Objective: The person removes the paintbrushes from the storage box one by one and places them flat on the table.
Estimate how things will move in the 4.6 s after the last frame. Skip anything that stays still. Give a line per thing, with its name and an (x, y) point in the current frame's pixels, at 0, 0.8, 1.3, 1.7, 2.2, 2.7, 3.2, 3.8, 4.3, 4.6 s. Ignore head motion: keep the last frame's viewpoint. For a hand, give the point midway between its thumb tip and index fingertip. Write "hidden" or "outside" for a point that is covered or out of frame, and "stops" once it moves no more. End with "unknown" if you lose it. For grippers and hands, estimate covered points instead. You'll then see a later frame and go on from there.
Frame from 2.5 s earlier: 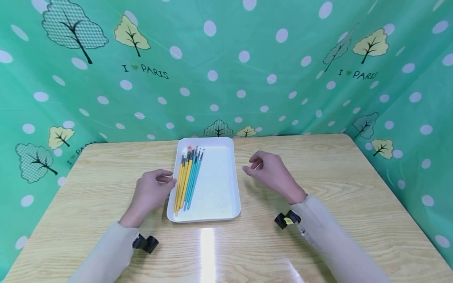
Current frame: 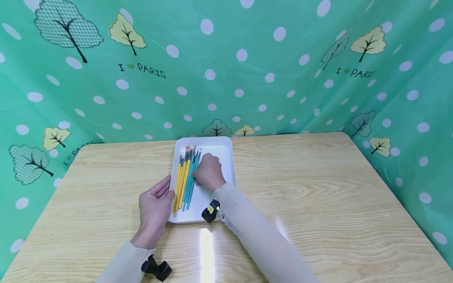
teal paintbrush: (195, 178) (199, 179) (203, 179) (206, 179) (210, 176) (218, 172) (228, 170) (242, 168) stops
right hand: (192, 174) (192, 173) (199, 175) (201, 174) (206, 170) (214, 166) (224, 161) (239, 158) (243, 162) (241, 165)

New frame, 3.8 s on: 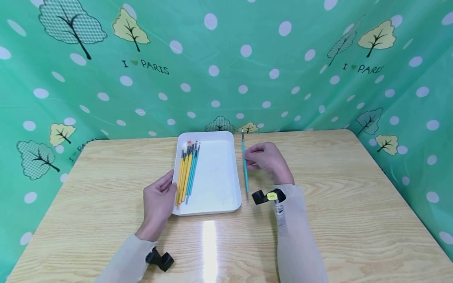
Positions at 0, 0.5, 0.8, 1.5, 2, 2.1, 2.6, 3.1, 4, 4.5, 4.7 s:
right hand: (242, 155) (246, 159) (244, 162) (243, 165) (244, 166) (244, 166) (244, 166) (244, 162) (228, 158) (211, 162) (205, 164)

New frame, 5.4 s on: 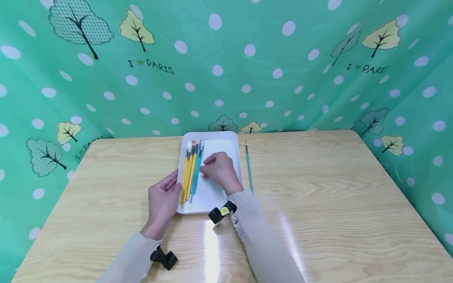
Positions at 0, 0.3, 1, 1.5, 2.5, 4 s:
teal paintbrush: (197, 172) (197, 172) (198, 172) (197, 173) (202, 171) (218, 169)
right hand: (198, 168) (197, 168) (194, 172) (193, 173) (197, 169) (215, 165)

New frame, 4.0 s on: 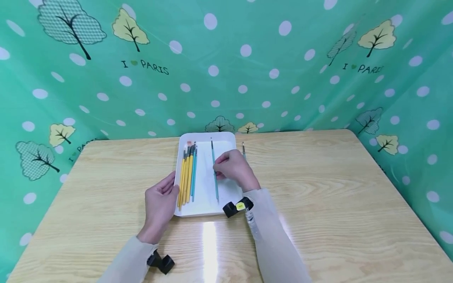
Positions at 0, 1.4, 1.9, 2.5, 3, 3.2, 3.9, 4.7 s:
teal paintbrush: (214, 171) (235, 165) (246, 164) (254, 165) (256, 167) stops
right hand: (211, 166) (232, 160) (244, 159) (252, 160) (254, 163) stops

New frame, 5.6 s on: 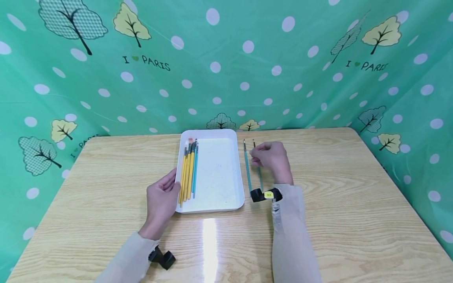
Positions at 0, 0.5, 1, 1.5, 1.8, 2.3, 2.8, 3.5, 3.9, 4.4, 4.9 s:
thin teal paintbrush: (196, 169) (196, 169) (196, 169) (196, 169) (196, 169) (196, 169) (195, 170) (195, 173) (202, 173) (204, 173) (207, 168)
right hand: (250, 153) (239, 151) (226, 154) (213, 159) (205, 162) (194, 167) (188, 172) (190, 177) (196, 179) (198, 176) (203, 170)

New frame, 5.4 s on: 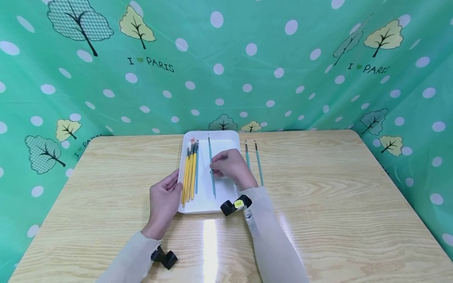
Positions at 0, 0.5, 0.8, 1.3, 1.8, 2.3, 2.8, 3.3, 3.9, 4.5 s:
thin teal paintbrush: (212, 166) (218, 163) (223, 162) (231, 160) (238, 158) (247, 158) (255, 159) (263, 162) (267, 163) (268, 164)
right hand: (207, 165) (214, 161) (219, 158) (227, 155) (235, 153) (244, 152) (253, 154) (260, 157) (266, 161) (267, 163)

